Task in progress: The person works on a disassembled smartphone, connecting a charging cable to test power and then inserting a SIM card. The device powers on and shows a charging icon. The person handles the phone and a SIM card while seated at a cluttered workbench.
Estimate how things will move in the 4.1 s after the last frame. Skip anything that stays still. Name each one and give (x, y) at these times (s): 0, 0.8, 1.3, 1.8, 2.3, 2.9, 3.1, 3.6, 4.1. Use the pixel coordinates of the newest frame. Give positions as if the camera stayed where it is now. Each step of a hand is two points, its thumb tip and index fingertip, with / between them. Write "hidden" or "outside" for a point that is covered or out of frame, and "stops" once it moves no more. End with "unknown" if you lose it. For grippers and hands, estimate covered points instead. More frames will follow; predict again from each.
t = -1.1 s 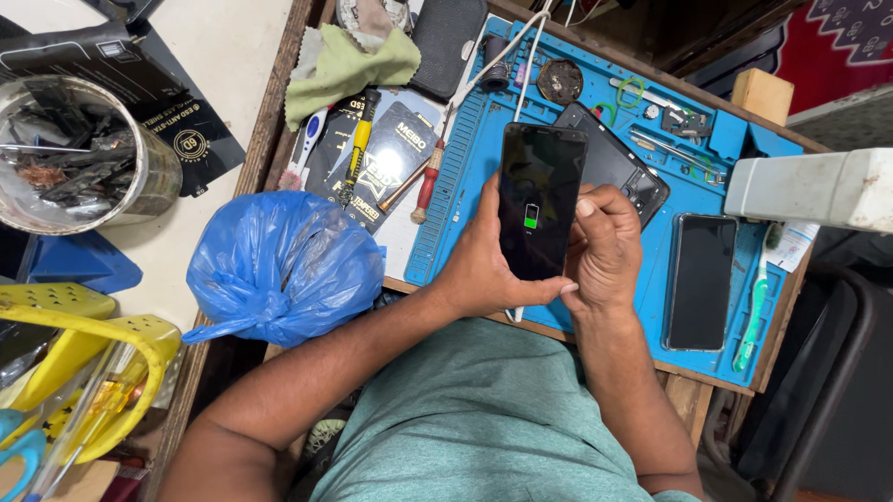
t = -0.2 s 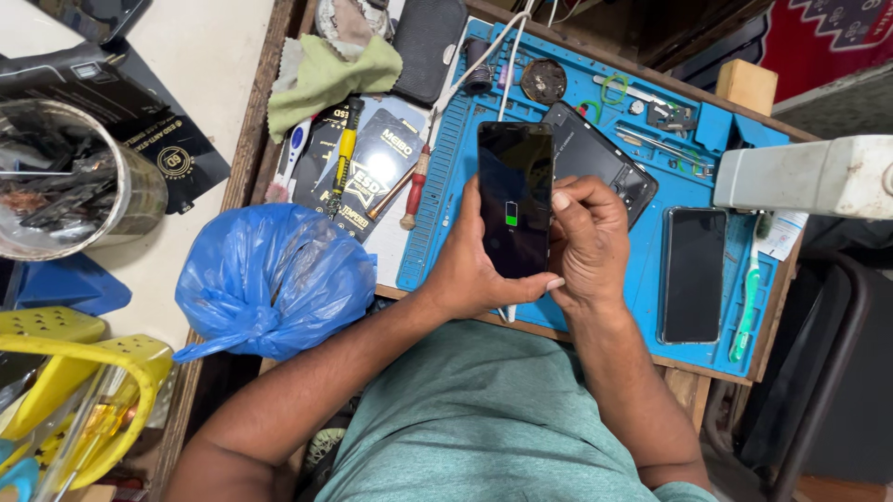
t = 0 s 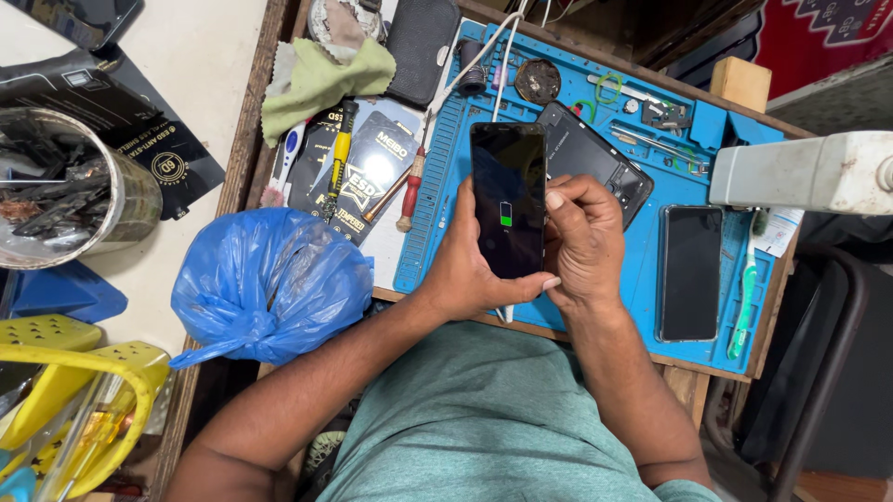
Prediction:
left hand: (550, 286)/(497, 164) (547, 283)/(497, 164) (549, 282)/(500, 168) (553, 279)/(507, 166) (550, 276)/(503, 172) (557, 273)/(518, 176) (556, 274)/(516, 175) (556, 272)/(512, 171) (556, 275)/(509, 163)

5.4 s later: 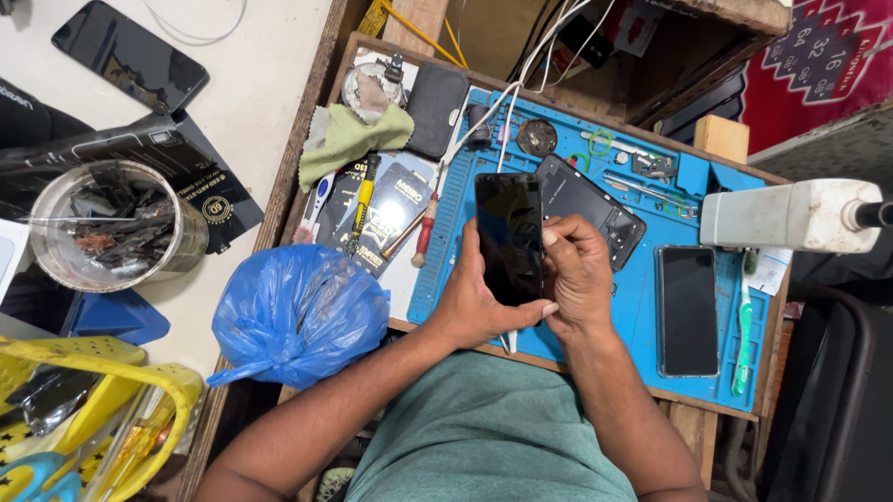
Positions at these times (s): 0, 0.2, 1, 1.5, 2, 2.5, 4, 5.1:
black smartphone with back cover removed: (509, 238) (510, 238) (512, 239) (514, 241) (513, 237) (529, 240) (470, 228) (488, 231)
left hand: (548, 310)/(504, 211) (548, 311)/(504, 211) (548, 313)/(503, 214) (547, 313)/(499, 213) (546, 312)/(503, 212) (520, 262)/(509, 206) (471, 235)/(478, 185) (434, 216)/(533, 214)
right hand: (546, 233)/(549, 242) (546, 232)/(550, 241) (551, 235)/(554, 245) (554, 237)/(555, 243) (556, 234)/(556, 241) (560, 247)/(563, 225) (483, 316)/(507, 286) (482, 309)/(522, 210)

